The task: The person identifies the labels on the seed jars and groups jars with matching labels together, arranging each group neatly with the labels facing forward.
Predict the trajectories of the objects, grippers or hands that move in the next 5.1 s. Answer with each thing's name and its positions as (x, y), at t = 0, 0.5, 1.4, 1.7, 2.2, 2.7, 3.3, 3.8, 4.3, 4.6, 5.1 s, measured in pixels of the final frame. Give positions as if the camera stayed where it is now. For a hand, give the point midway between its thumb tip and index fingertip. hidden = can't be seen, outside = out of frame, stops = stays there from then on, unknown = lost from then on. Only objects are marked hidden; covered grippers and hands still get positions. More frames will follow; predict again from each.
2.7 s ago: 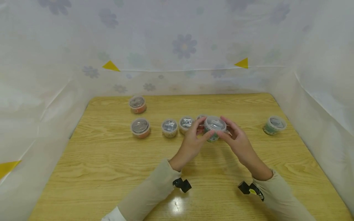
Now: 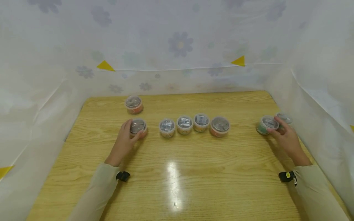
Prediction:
orange-label seed jar: (138, 128) (138, 128) (139, 132) (148, 133) (171, 143) (177, 144) (178, 145) (178, 148) (180, 144) (181, 144) (182, 147)
left hand: (138, 124) (138, 125) (140, 127) (149, 129) (171, 140) (177, 141) (177, 141) (180, 145) (177, 140) (178, 139) (181, 142)
right hand: (274, 123) (275, 123) (249, 126) (224, 133) (193, 141) (187, 143) (187, 145) (186, 148) (190, 144) stops

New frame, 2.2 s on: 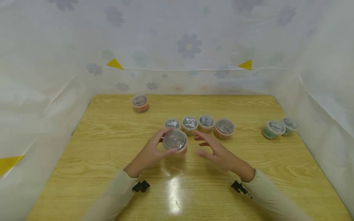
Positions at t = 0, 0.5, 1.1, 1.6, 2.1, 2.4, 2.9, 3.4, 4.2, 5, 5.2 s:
orange-label seed jar: (175, 142) (181, 143) (183, 144) (183, 147) (185, 143) (186, 144) stops
left hand: (176, 139) (182, 140) (183, 140) (186, 143) (183, 139) (184, 138) (187, 141) (184, 139) (188, 142) (184, 137) (187, 139)
right hand: (198, 141) (192, 142) (192, 144) (191, 147) (196, 143) stops

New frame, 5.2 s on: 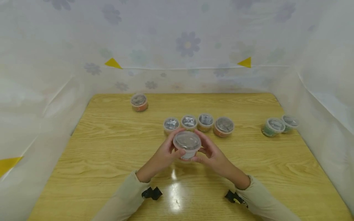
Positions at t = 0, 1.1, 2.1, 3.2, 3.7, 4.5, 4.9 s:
orange-label seed jar: (187, 144) (189, 143) (192, 141) (199, 144) (227, 131) (247, 130) (244, 128)
left hand: (186, 139) (185, 136) (187, 136) (193, 140) (158, 119) (128, 100) (132, 97)
right hand: (196, 144) (198, 142) (201, 140) (205, 142) (233, 131) (252, 128) (248, 126)

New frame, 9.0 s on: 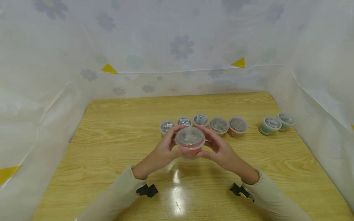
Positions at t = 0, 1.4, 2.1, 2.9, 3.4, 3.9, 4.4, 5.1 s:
left hand: (189, 137) (190, 136) (187, 132) (185, 130) (186, 132) (188, 133) (188, 133) (194, 136)

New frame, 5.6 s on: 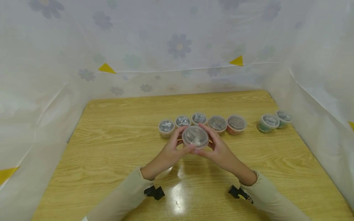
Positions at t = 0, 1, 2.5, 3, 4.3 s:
orange-label seed jar: (195, 139) (241, 119) (257, 124) (255, 121) (254, 123)
left hand: (194, 136) (172, 125) unknown
right hand: (199, 137) (247, 118) (262, 122) (259, 120) (257, 124)

